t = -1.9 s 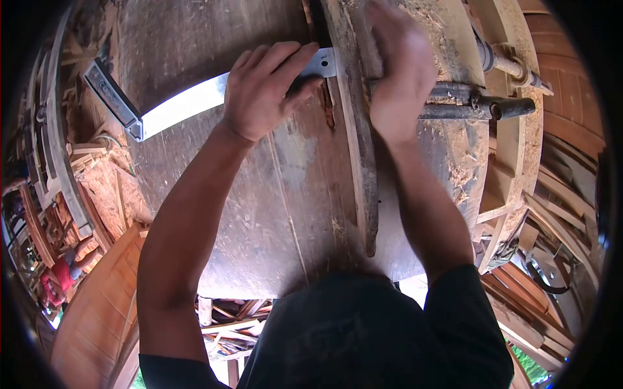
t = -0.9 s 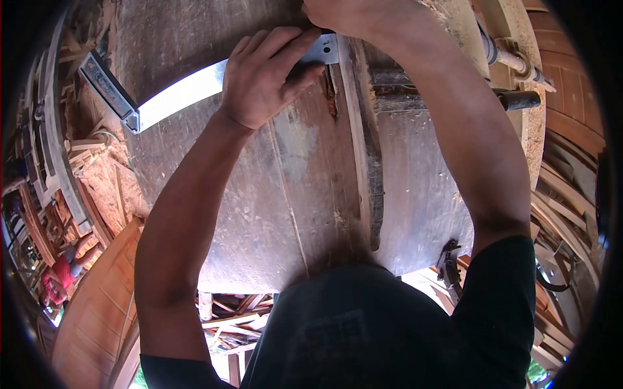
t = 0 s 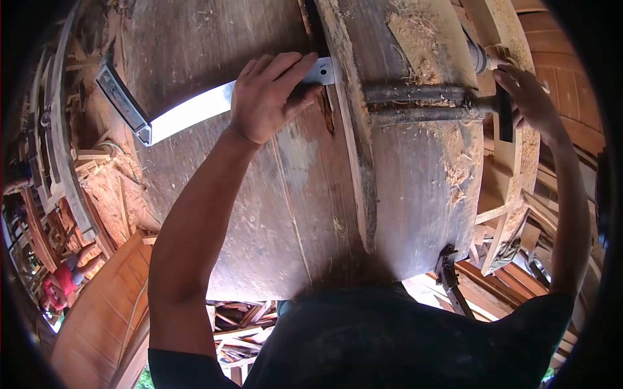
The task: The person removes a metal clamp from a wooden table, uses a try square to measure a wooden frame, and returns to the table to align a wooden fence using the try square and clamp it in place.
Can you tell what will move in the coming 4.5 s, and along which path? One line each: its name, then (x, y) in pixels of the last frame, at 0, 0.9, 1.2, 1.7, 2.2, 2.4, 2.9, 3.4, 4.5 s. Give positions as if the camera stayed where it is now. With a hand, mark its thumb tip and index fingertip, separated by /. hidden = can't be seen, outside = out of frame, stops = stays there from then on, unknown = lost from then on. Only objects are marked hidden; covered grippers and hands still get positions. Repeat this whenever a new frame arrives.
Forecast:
right hand: (498, 85)/(498, 69) (497, 83)/(500, 70) (494, 69)/(487, 61) (419, 37)/(375, 48) (443, 38)/(402, 52) (412, 53)/(403, 69) (285, 203)/(289, 200) (278, 204)/(284, 202) (490, 72)/(494, 82)

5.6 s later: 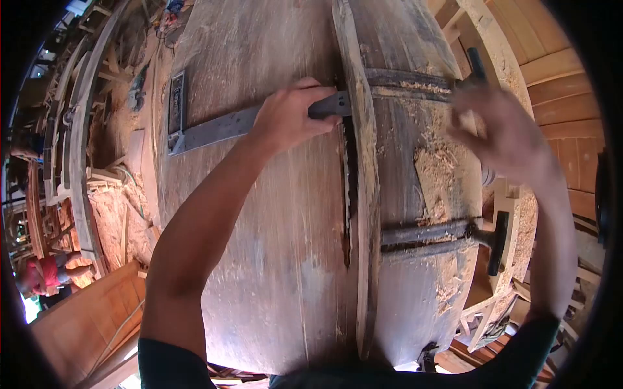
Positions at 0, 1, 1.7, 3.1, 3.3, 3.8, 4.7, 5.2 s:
steel try square with black stock: (236, 124) (240, 104) (241, 104) (239, 107) (240, 106) (239, 106) (234, 106) (220, 145)
bluish metal T-handle clamp screw: (475, 70) (474, 72) (474, 72) (475, 72) (466, 64) (466, 64) (461, 69) (471, 74)
left hand: (335, 121)/(333, 91) (332, 110)/(336, 80) (332, 111)/(337, 79) (332, 110)/(336, 78) (332, 110)/(335, 79) (332, 110)/(337, 80) (338, 114)/(341, 85) (339, 163)/(335, 137)
right hand: (456, 132)/(465, 121) (294, 48)/(298, 49) (342, 12)/(354, 21) (481, 61)/(489, 64) (392, 17)/(410, 26) (289, 52)/(295, 54) (450, 71)/(445, 55) (480, 81)/(475, 65)

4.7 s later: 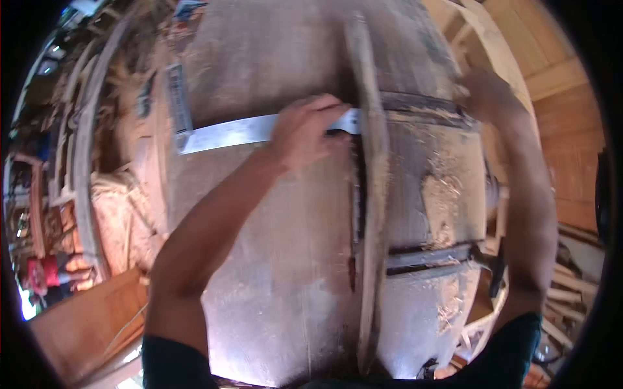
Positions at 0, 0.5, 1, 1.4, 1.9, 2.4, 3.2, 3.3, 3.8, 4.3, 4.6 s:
steel try square with black stock: (243, 130) (229, 167) (234, 219) (247, 249) (252, 250) stops
long wooden fence: (377, 190) (377, 190) (377, 190) (377, 190) (377, 190) (377, 190) (376, 224) (376, 225) (376, 237) stops
black metal T-handle clamp screw: (496, 268) (496, 268) (496, 268) (500, 269) (495, 271) (490, 284) (490, 284) (490, 284) (490, 284) (494, 270) (498, 263)
bluish metal T-handle clamp screw: (469, 93) (479, 99) (487, 104) stops
left hand: (347, 141)/(351, 111) (347, 191)/(344, 164) (346, 246)/(355, 210) (346, 257)/(353, 233) (344, 256)/(353, 231) (346, 256)/(354, 233) (347, 255)/(354, 232) (348, 255)/(354, 231) (346, 253)/(353, 232) (349, 257)/(355, 232) (349, 258)/(354, 233)
right hand: (458, 95)/(453, 77) (487, 104)/(482, 88) (509, 155)/(511, 134) (496, 249)/(496, 230) (493, 254)/(498, 238) (430, 324)/(426, 321) (442, 282)/(406, 288) (443, 282)/(409, 288) (454, 291)/(423, 290) (492, 274)/(502, 258) (496, 244)/(501, 228)

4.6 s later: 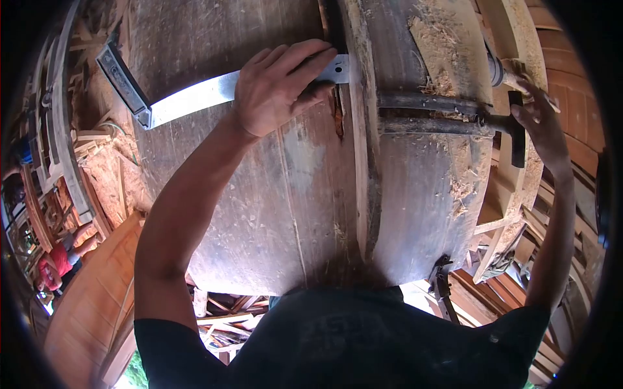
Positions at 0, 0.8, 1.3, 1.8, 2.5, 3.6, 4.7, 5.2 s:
steel try square with black stock: (208, 92) (209, 92) (208, 93) (209, 92) (210, 94) (203, 88) (192, 33) (191, 35)
left hand: (330, 91)/(330, 55) (327, 89)/(332, 55) (328, 88)/(332, 55) (327, 88)/(332, 54) (327, 87)/(331, 55) (327, 78)/(326, 38) (321, 20)/outside (321, 22)/outside
right hand: (511, 101)/(512, 92) (442, 112)/(404, 128) (505, 102)/(499, 107) (322, 237)/(326, 227) (308, 239)/(316, 234) (505, 115)/(507, 88) (512, 104)/(511, 86) (516, 102)/(518, 93)

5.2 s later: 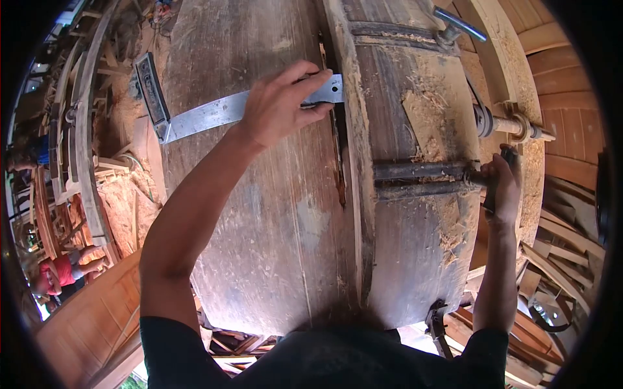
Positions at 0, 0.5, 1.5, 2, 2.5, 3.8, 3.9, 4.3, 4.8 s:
steel try square with black stock: (222, 111) (223, 110) (253, 272) (253, 272) (253, 272) (253, 271) (252, 276) (234, 204) (237, 178)
long wooden fence: (357, 120) (357, 120) (353, 115) (357, 119) (357, 129) stops
black metal T-handle clamp screw: (496, 180) (496, 180) (487, 168) (486, 192) (497, 181) stops
left hand: (327, 109)/(329, 75) (325, 109)/(330, 73) (372, 282)/(351, 243) (369, 280)/(353, 249) (368, 282)/(353, 249) (277, 283)/(275, 262) (275, 282)/(274, 264) (262, 204)/(267, 172) (329, 175)/(326, 147)
right hand: (496, 156)/(500, 146) (499, 157)/(502, 146) (486, 189)/(489, 176) (493, 203)/(507, 181) (444, 225)/(456, 210) (455, 219)/(465, 211) (455, 218)/(465, 210) (449, 213)/(461, 208) (426, 187)/(432, 180)

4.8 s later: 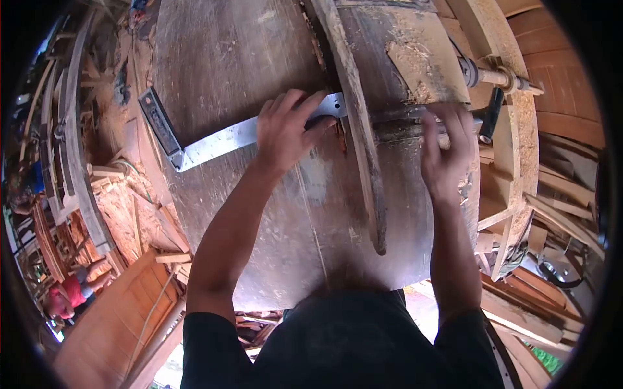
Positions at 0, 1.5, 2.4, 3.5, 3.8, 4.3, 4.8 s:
steel try square with black stock: (237, 135) (234, 130) (222, 86) (251, 216) stops
long wooden fence: (350, 80) (354, 94) (356, 85) (356, 85) (355, 82) (357, 74) (355, 76)
black metal T-handle clamp screw: (491, 116) (491, 116) (491, 116) (491, 116) (491, 116) (491, 116) (488, 101)
left hand: (327, 122)/(322, 93) (330, 114)/(325, 93) (321, 69)/(319, 41) (377, 242)/(354, 194) (382, 227)/(358, 191) (382, 231)/(361, 190) (381, 228)/(362, 195)
right hand: (423, 116)/(428, 107) (326, 56)/(315, 44) (378, 97)/(396, 82) (490, 147)/(495, 144) (443, 162)/(467, 144) (446, 156)/(461, 144) (484, 92)/(493, 100)

